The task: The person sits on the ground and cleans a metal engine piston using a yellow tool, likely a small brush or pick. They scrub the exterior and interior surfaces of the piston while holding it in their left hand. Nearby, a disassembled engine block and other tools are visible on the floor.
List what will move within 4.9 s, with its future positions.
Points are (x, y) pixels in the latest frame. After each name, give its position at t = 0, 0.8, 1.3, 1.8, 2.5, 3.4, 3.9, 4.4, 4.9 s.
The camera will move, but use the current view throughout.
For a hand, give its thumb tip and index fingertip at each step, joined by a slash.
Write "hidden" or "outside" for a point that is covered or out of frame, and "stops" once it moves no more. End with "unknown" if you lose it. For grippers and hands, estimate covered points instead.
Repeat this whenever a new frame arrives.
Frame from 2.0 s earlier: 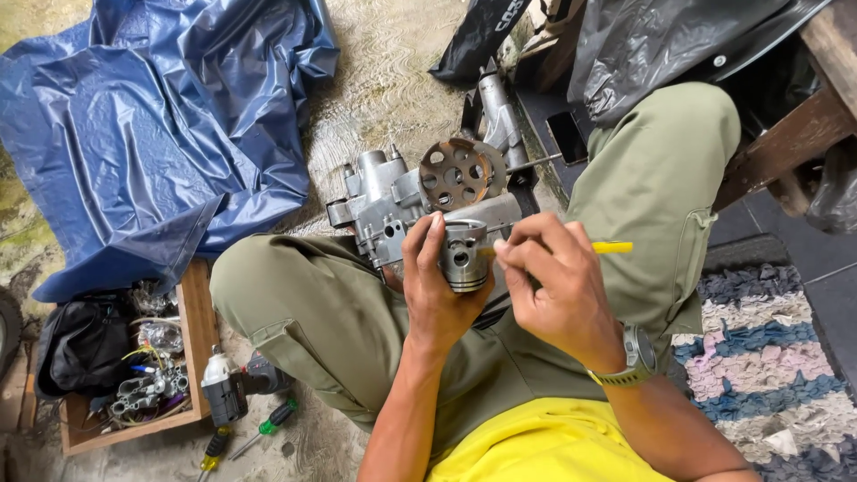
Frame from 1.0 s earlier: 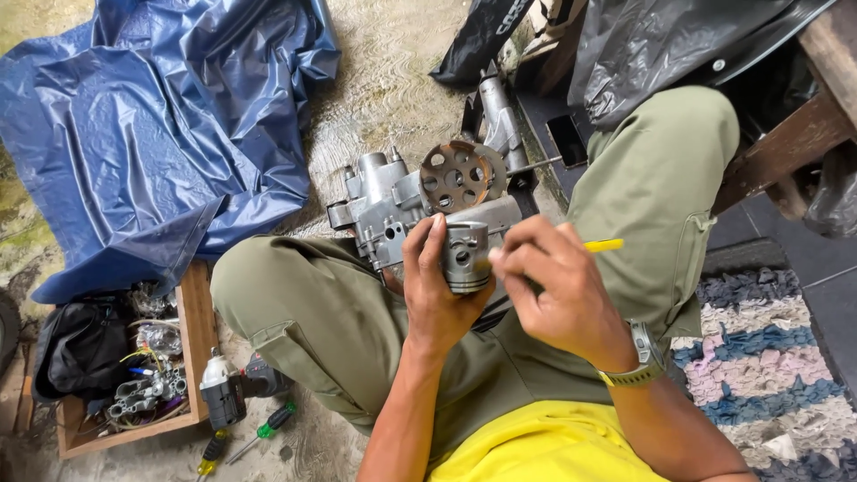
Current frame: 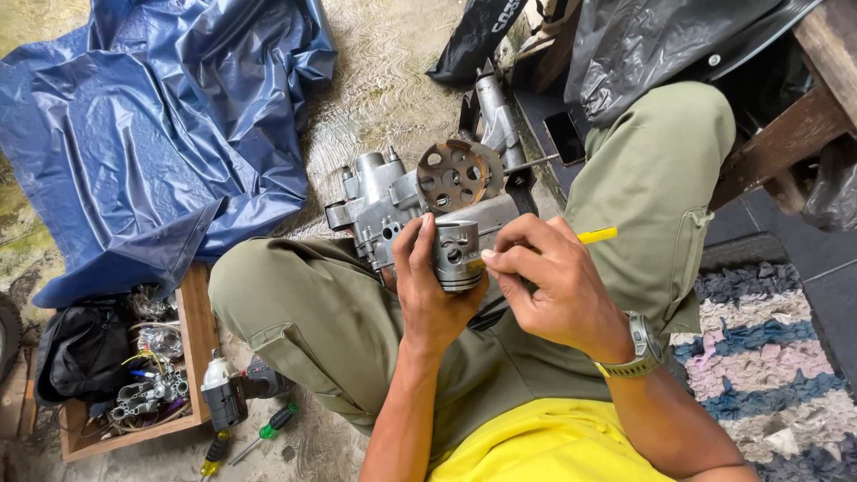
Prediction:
metal engine piston: (457, 254) (444, 253) (438, 253) (444, 254) (434, 252) (449, 247) (439, 245) (444, 245) (447, 246)
yellow-handled cleaning tool: (587, 238) (567, 246) (575, 241) (561, 248) (565, 244) (574, 243) (577, 240) (563, 240) (580, 230)
left hand: (479, 258)/(426, 215) (474, 251)/(408, 217) (474, 249)/(401, 220) (477, 251)/(410, 221) (470, 260)/(398, 218) (485, 261)/(413, 211) (480, 262)/(400, 211) (474, 258)/(406, 210) (486, 261)/(411, 212)
right hand: (492, 259)/(493, 275) (475, 275)/(477, 289) (485, 266)/(488, 278) (471, 284)/(473, 298) (478, 270)/(479, 278) (485, 270)/(484, 279) (491, 258)/(492, 266) (476, 274)/(477, 284) (496, 260)/(499, 268)

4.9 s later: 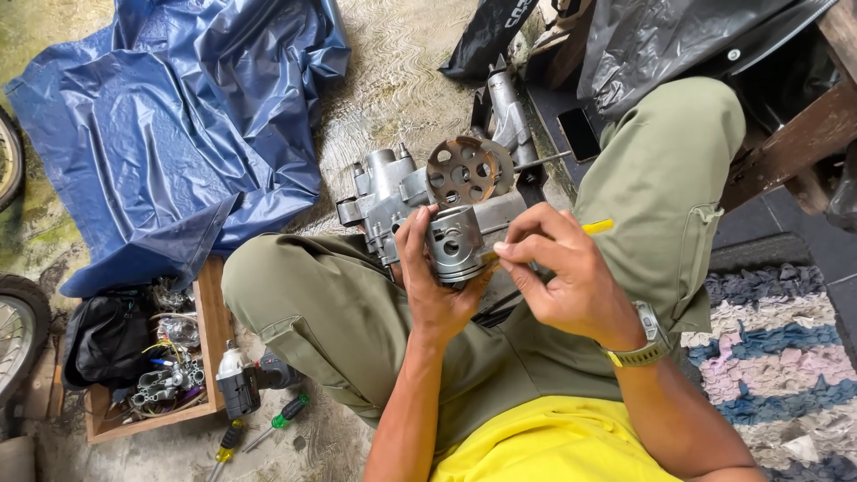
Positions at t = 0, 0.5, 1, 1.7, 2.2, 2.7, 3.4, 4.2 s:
yellow-handled cleaning tool: (589, 229) (575, 234) (580, 230) (576, 228) (573, 234) (574, 234) (567, 235) (577, 233)
right hand: (503, 257)/(506, 266) (495, 269)/(496, 277) (500, 259)/(499, 268) (497, 259)/(498, 269) (492, 271)/(491, 280) (495, 264)/(492, 272) (487, 273)/(485, 281) (498, 261)/(494, 267)

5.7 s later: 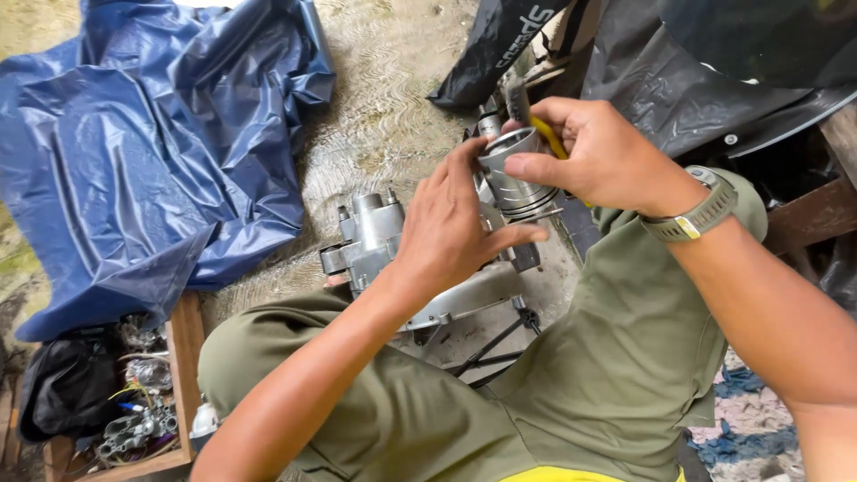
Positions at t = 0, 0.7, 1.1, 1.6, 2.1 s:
metal engine piston: (518, 175) (567, 180) (573, 185) (558, 198) (527, 211)
yellow-handled cleaning tool: (548, 135) (558, 146) (558, 154) (546, 170) (519, 182)
left hand: (543, 236)/(479, 138) (461, 214)/(450, 174) (442, 213)/(439, 178) (438, 216)/(436, 181) (436, 221)/(435, 192)
right hand: (505, 164)/(506, 143) (568, 188)/(566, 159) (581, 194)/(568, 162) (570, 210)/(559, 174) (542, 229)/(530, 187)

